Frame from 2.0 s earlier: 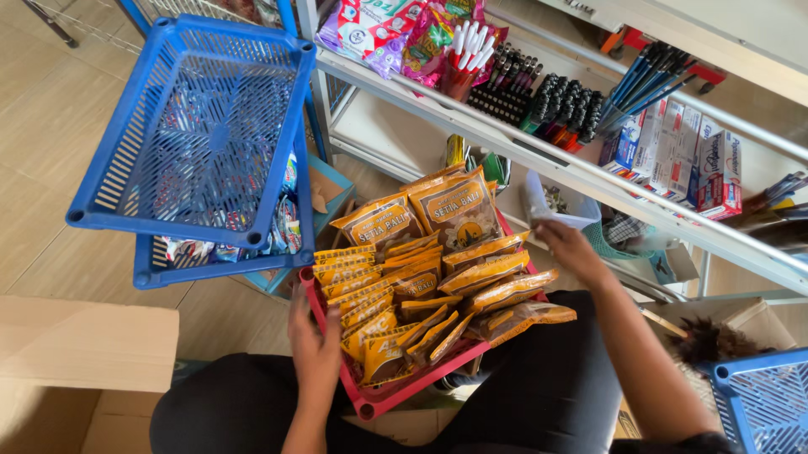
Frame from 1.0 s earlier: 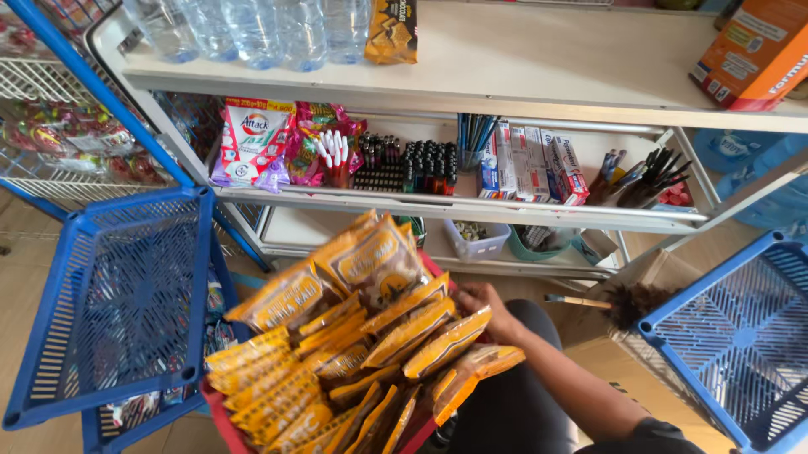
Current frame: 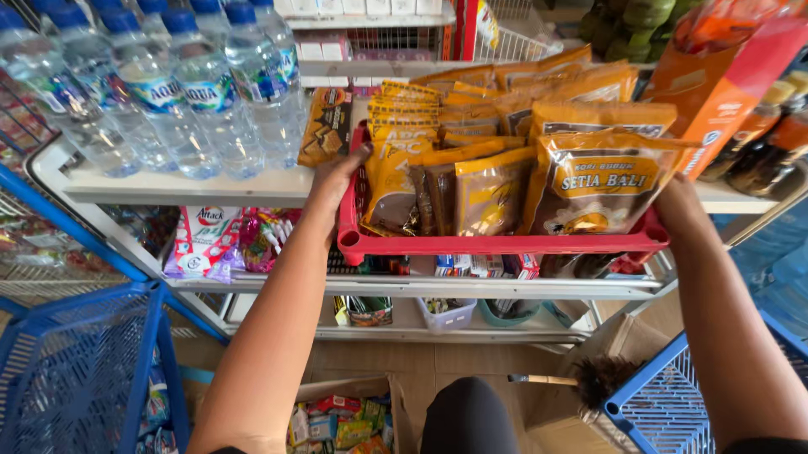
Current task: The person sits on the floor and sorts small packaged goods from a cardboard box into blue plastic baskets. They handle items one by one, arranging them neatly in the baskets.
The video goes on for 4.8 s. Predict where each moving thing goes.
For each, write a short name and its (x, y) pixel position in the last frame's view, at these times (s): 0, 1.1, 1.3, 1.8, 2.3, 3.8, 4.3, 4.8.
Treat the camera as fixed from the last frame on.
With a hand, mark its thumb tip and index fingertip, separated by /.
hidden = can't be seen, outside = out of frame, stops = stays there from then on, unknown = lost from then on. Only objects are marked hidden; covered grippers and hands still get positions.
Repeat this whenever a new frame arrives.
red basket of coffee packets: (502, 177) (419, 159) (419, 159) (419, 159) (419, 159) (419, 159) hidden hidden
blue slotted plastic basket: (82, 378) (82, 378) (82, 378) (82, 378) (82, 378) (82, 378) (133, 405) (198, 384)
cardboard box of small packaged goods: (343, 422) (343, 422) (325, 450) (359, 436) (352, 444) (345, 419) (336, 442) outside
left hand: (367, 149)/(370, 163) (227, 453)/(230, 451) outside outside/(297, 453) outside/(306, 449) outside/(294, 440) outside outside

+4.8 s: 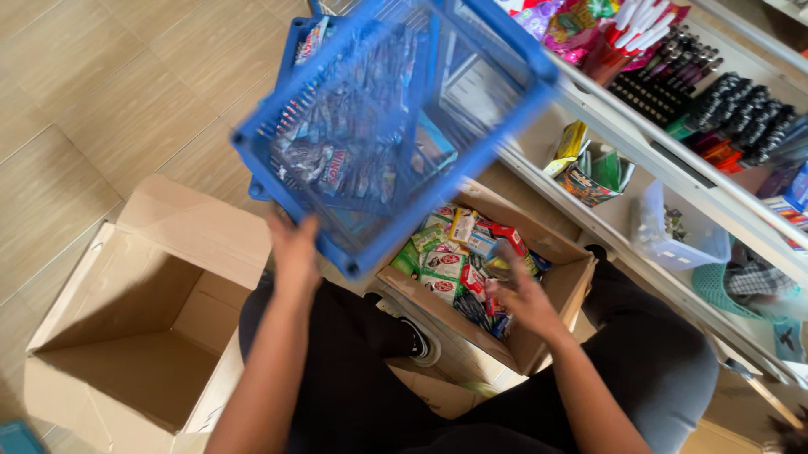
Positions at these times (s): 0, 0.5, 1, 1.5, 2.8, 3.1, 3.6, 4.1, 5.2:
blue slotted plastic basket: (394, 120) (535, 213) (506, 238) (468, 217) (397, 187) stops
blue basket of detergent sachets: (341, 120) (341, 120) (340, 109) (300, 97) (290, 120) stops
left hand: (318, 219)/(286, 198) (347, 224)/(351, 221) (328, 187)/(329, 185) (257, 161)/(260, 161) (470, 334)/(471, 313) (455, 309)/(452, 295) (454, 301)/(459, 288) (356, 227)/(354, 214) (376, 241)/(367, 221)
right hand: (493, 287)/(499, 251) (590, 248)/(588, 233) (572, 253)/(582, 244) (543, 240)/(545, 233) (498, 268)/(500, 246) (510, 271)/(515, 261) (498, 311)/(490, 267) (495, 306)/(494, 263) (494, 231)/(489, 226)

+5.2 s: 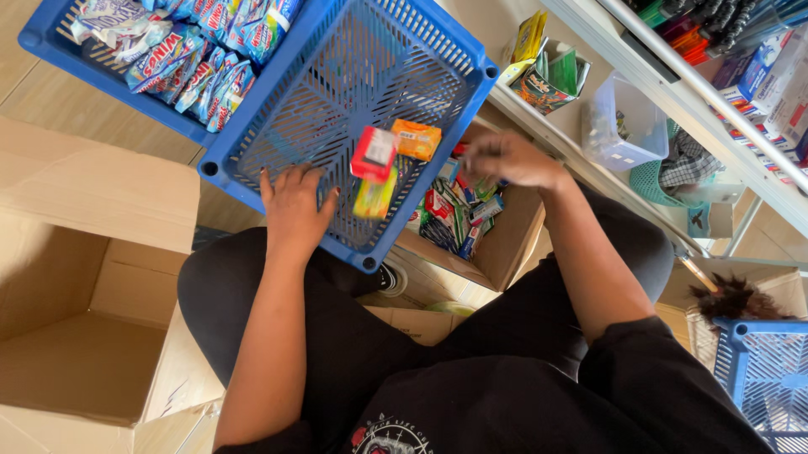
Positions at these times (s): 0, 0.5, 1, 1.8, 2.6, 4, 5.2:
white and red Nuvo soap box: hidden hidden hidden hidden hidden (392, 127) (369, 88)
light blue Lux soap bar: (443, 171) (443, 171) (443, 171) hidden (439, 175) (428, 135) (417, 109)
right hand: (470, 168)/(461, 161) (437, 213)/(430, 188) (445, 211)/(454, 187) (444, 190)/(443, 162) (441, 185)/(444, 171) (457, 119)/(455, 107) (454, 169)/(451, 155)

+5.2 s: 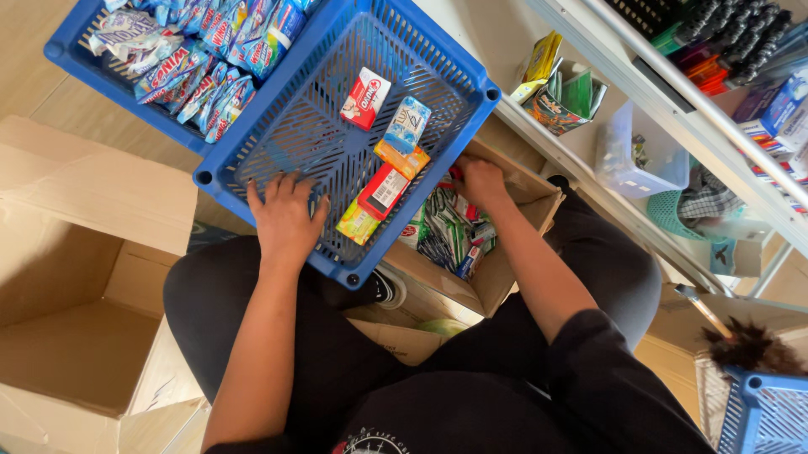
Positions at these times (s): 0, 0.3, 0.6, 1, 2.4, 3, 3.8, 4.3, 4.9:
red soap box with barcode: hidden (495, 172) (425, 139) (332, 104) stops
red soap box with barcode: hidden (540, 195) (477, 172) (360, 177) stops
red soap box with barcode: hidden hidden hidden hidden (470, 179) (435, 170) (382, 144) stops
light green soap bar: hidden hidden hidden hidden hidden (466, 211) (345, 152) stops
left hand: (325, 201)/(310, 183) (334, 201)/(320, 180) (352, 199)/(333, 163) (348, 199)/(332, 162) (347, 202)/(343, 175) (353, 202)/(345, 172) (356, 202)/(342, 163) (354, 201)/(344, 167) (354, 202)/(346, 171)
right hand: (457, 183)/(455, 169) (514, 173)/(509, 153) (460, 134)/(454, 116) (478, 181)/(471, 181) (470, 204)/(465, 187) (474, 186)/(442, 149) (487, 242)/(483, 204) (490, 252)/(478, 200) (488, 266)/(481, 231)

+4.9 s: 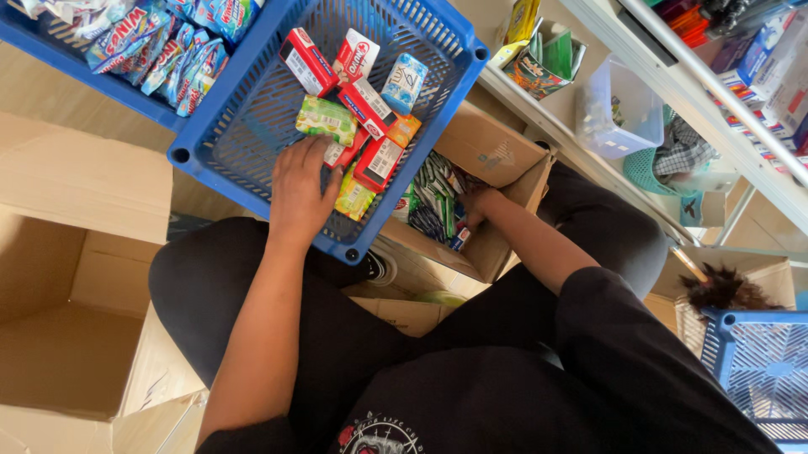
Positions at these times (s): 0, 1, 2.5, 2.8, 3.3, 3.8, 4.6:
red Lifebuoy soap bar: hidden hidden (451, 152) (451, 151) (457, 167) (465, 186) (344, 177)
right hand: (471, 235)/(462, 201) (466, 243)/(461, 222) (470, 162)/(460, 145) (460, 170)/(455, 160) (466, 174)/(457, 168) (474, 189)/(473, 175) (492, 173)/(479, 155)

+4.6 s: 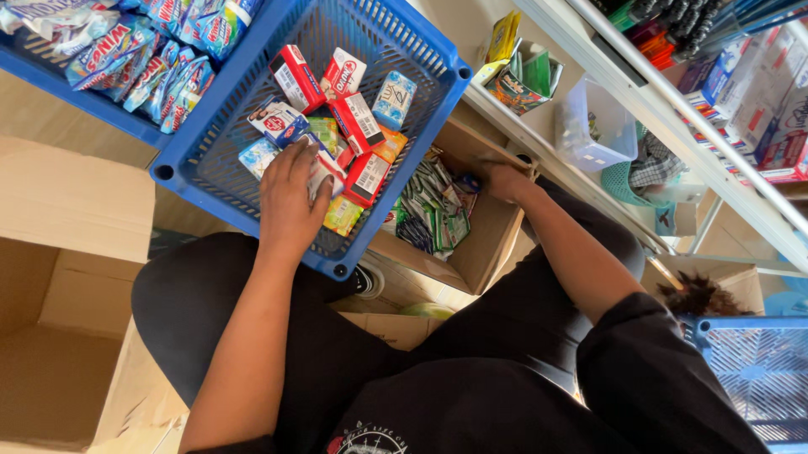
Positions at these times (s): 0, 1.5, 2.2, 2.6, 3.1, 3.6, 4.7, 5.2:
blue slotted plastic basket: (313, 126) (326, 116) (302, 116) (308, 120) (308, 116) (318, 124) stops
white Lifebuoy soap bar with family picture: (321, 164) (321, 164) (321, 164) (321, 164) (321, 164) (321, 164) (288, 173) hidden
dark blue soap box: (468, 184) (472, 188) (385, 147) (385, 147) (385, 147) (385, 147) (354, 164) (360, 55)
green Lifebuoy soap bar: hidden (444, 191) (444, 191) (427, 189) (411, 188) (475, 203) (445, 214) (445, 214)
left hand: (329, 182)/(314, 147) (339, 186)/(334, 160) (372, 223)/(368, 160) (374, 225)/(371, 168) (379, 227)/(376, 174) (409, 268)/(407, 262) (318, 182)/(301, 153) (324, 180)/(305, 147)
right hand: (485, 185)/(472, 167) (487, 191)/(472, 184) (416, 230)/(400, 219) (394, 226)/(385, 199) (390, 206)/(387, 186) (428, 226)/(416, 208) (371, 174)/(364, 135) (367, 58)/(370, 60)

